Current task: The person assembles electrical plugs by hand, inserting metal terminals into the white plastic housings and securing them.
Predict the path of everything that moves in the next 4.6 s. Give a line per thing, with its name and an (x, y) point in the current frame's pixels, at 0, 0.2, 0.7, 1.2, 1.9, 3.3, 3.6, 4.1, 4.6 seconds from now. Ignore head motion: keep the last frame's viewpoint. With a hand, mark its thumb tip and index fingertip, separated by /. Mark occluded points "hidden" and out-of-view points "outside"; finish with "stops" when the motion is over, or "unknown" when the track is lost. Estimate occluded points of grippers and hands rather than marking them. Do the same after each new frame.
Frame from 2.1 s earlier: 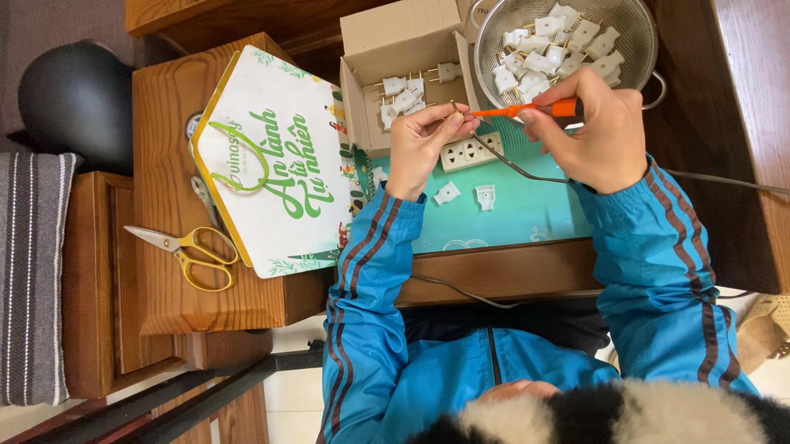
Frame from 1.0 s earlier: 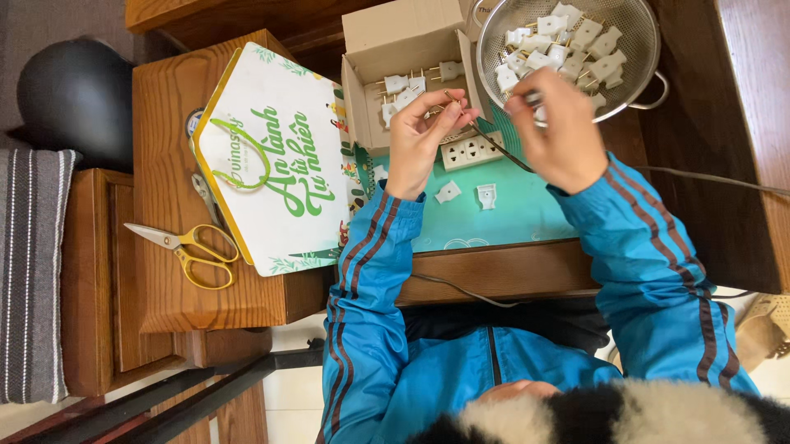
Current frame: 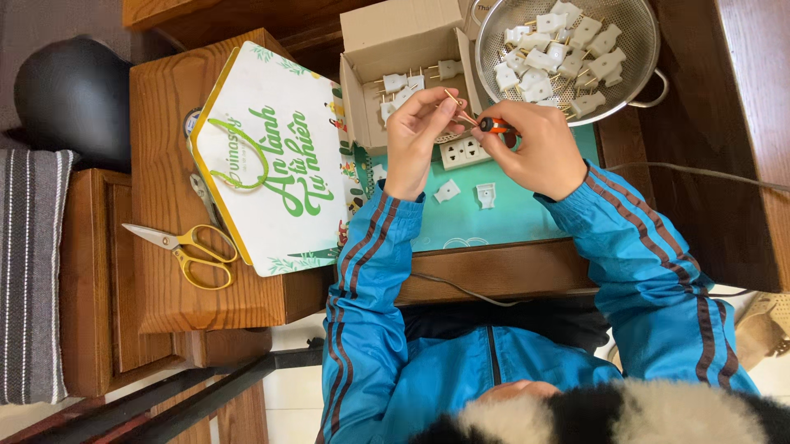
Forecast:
orange screwdriver: (496, 126) (498, 125) (501, 121) (505, 118) (472, 183) (511, 177) stops
dark cord with brass pins: (630, 163) (630, 164) (629, 164) (622, 150) (602, 127) (596, 130) (612, 134) (616, 155) (611, 141)
left hand: (451, 101)/(455, 89) (455, 103)/(458, 93) (456, 105)/(459, 84) (484, 120)/(482, 108) (414, 89)/(417, 85) (450, 111)/(453, 110) (479, 133)/(482, 134) (481, 119)/(478, 114) (461, 103)/(462, 99)
right hand: (486, 126)/(479, 123) (487, 125)/(480, 123) (482, 123)/(488, 126) (491, 115)/(493, 115) (434, 228)/(430, 227) (473, 183)/(476, 183) (486, 129)/(481, 139) (485, 124)/(486, 124) (484, 118)/(478, 106)

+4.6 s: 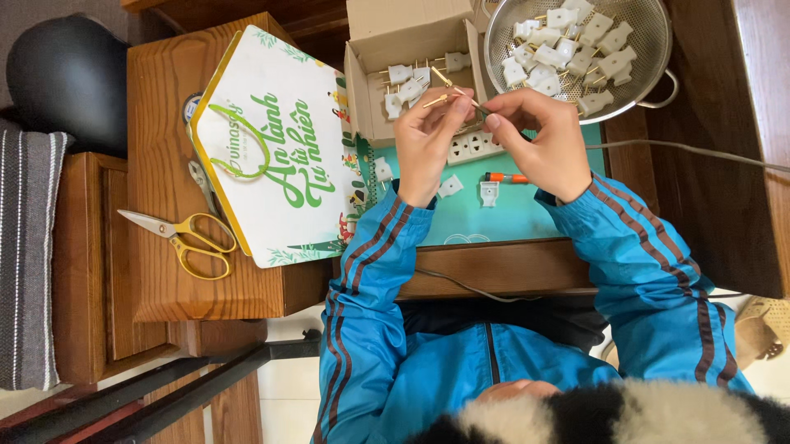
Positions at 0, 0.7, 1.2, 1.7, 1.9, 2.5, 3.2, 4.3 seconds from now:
dark cord with brass pins: (620, 143) (621, 148) (623, 158) (622, 161) (622, 159) stops
left hand: (469, 99)/(470, 95) (473, 100)/(471, 96) (487, 112)/(486, 102) (481, 107)/(482, 99) (473, 103)/(476, 99) (493, 116)/(496, 103) (474, 102)/(471, 89) (466, 99)/(463, 82)
right hand: (492, 115)/(486, 103) (494, 117)/(482, 112) (490, 120)/(489, 111) (487, 121)/(489, 113) (487, 125)/(491, 116) (497, 112)/(490, 110) (497, 104)/(502, 103) (494, 112)/(491, 107)

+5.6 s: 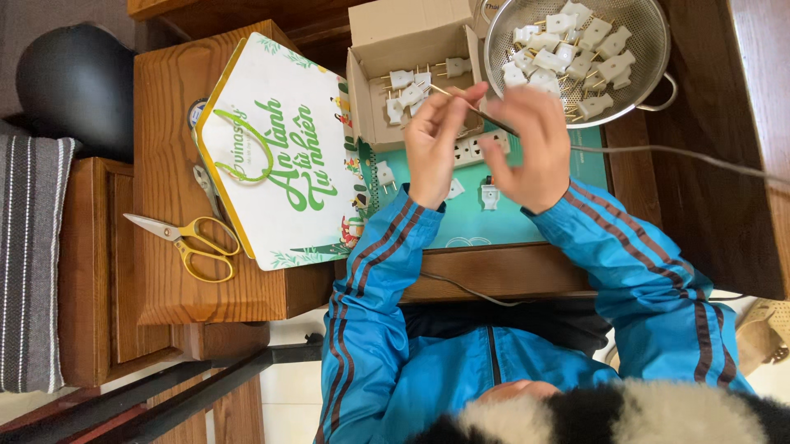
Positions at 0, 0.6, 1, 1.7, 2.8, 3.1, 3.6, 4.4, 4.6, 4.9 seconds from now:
white plug housing half: (456, 189) (456, 189) (456, 189) (456, 189) (456, 189) hidden hidden (498, 128) (497, 129) (518, 111)
white plug housing half: (490, 196) (490, 196) (488, 200) (470, 175) (480, 201) hidden hidden (486, 197) stops
left hand: (463, 99)/(471, 90) (439, 91)/(445, 77) (441, 94)/(449, 77) (442, 93)/(448, 76) (446, 94)/(451, 76) stops
right hand: (481, 134)/(487, 102) (491, 203)/(478, 179) (500, 207)/(481, 181) (470, 184)/(469, 172) (477, 198)/(463, 188) (457, 199)/(446, 188) (456, 195)/(442, 189) (509, 137)/(504, 139) (500, 144)/(506, 140) (520, 115)/(534, 103)

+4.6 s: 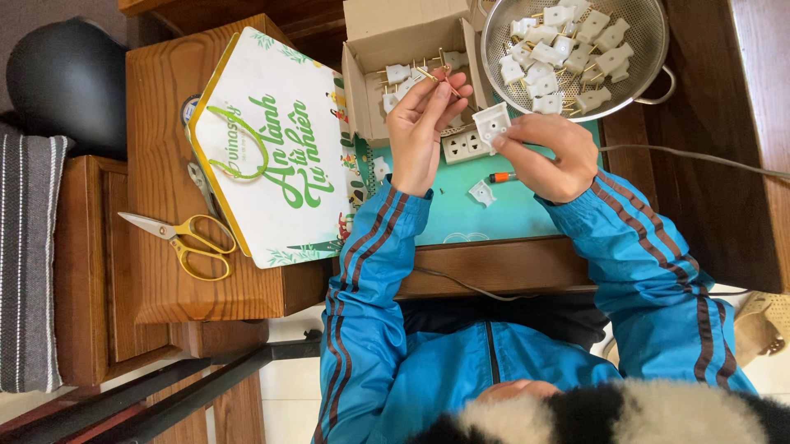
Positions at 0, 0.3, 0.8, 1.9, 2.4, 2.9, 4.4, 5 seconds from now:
dark cord with brass pins: (617, 147) (617, 147) (618, 148) (625, 157) (624, 155) (624, 155) (623, 138) (622, 132)
white plug housing half: (492, 125) (513, 106) (499, 87) (480, 97) (463, 95) (451, 101) (464, 98) (468, 97)
left hand: (446, 91)/(448, 70) (445, 90)/(448, 68) (461, 97)/(460, 67) (487, 114)/(490, 92) (467, 99)/(464, 63) (470, 102)/(466, 78) (474, 105)/(479, 83) (462, 97)/(465, 72)
right hand: (496, 140)/(502, 135) (516, 110)/(529, 97) (505, 94)/(514, 82) (494, 101)/(494, 97) (486, 106)/(480, 102) (478, 113)/(489, 103) (492, 100)/(491, 100) (494, 100)/(493, 98)

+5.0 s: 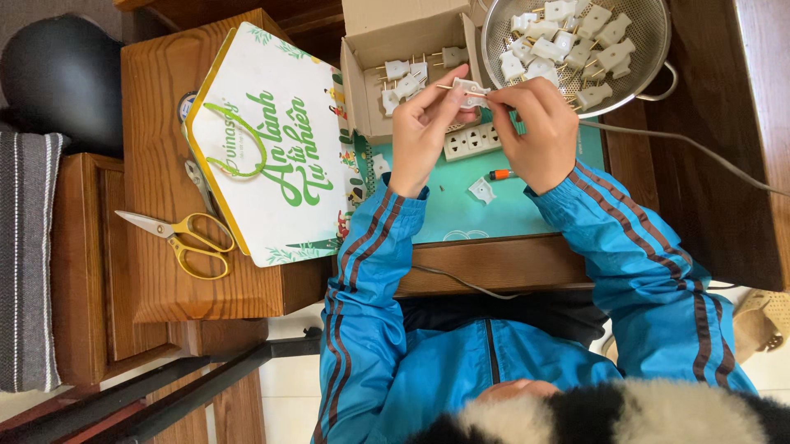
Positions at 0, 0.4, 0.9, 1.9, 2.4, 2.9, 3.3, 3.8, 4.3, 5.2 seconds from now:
dark cord with brass pins: (623, 130) (625, 135) (624, 124) (625, 142) (625, 154) (629, 163) (652, 165) (656, 166) (644, 161) (637, 155)
white plug housing half: (468, 94) (473, 92) (467, 98) (475, 104) (479, 106) (480, 109) (482, 111) (489, 116) (488, 117) (478, 126)
left hand: (461, 94)/(465, 68) (453, 91)/(459, 61) (452, 92)/(461, 80) (465, 101)/(468, 84) (477, 107)/(479, 96) (478, 110)/(481, 101) (483, 114)/(487, 96) (494, 118)/(492, 106) (479, 115)/(483, 104) (478, 124)/(487, 118)
right hand: (494, 97)/(493, 95) (498, 94)/(495, 92) (495, 97)/(488, 95) (486, 102)/(488, 94) (487, 101)/(490, 97) (483, 106)/(486, 103) (486, 109)/(488, 110) (486, 113)/(492, 114) (498, 99)/(497, 99) (480, 141)/(485, 133)

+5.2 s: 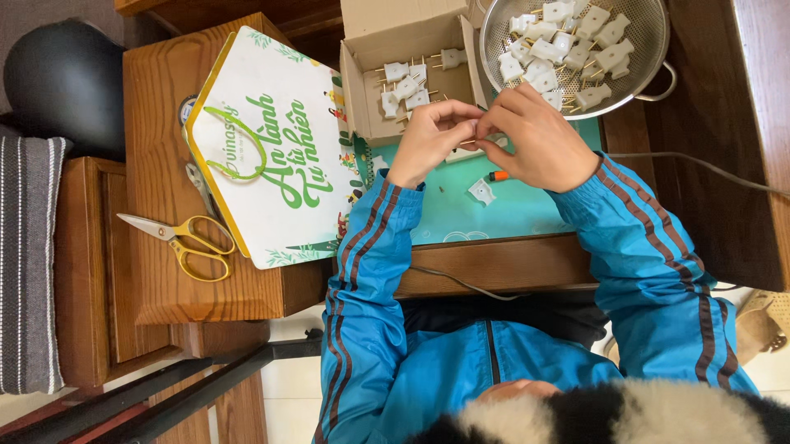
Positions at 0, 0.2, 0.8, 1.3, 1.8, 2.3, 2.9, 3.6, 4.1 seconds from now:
dark cord with brass pins: (636, 154) (635, 156) (629, 134) (630, 133) (630, 141) (632, 149) (631, 162) (652, 156) (663, 160)
white plug housing half: (476, 127) (476, 125) (476, 118) (475, 114) (478, 111) (485, 104) (480, 107) (498, 113) (502, 114)
left hand: (477, 124)/(486, 119) (475, 122)/(484, 118) (473, 109)/(481, 102) (466, 108)/(475, 102) (468, 103)/(479, 96) (485, 116)/(483, 95) (485, 117)/(482, 101) (499, 124)/(494, 103) (502, 126)/(501, 105)
right hand: (479, 141)/(484, 133) (482, 132)/(483, 126) (478, 121)/(480, 117) (475, 122)/(477, 116) (478, 118)/(479, 106) (493, 100)/(497, 93) (493, 105)/(492, 96) (504, 93)/(499, 100) (509, 98)/(508, 99)

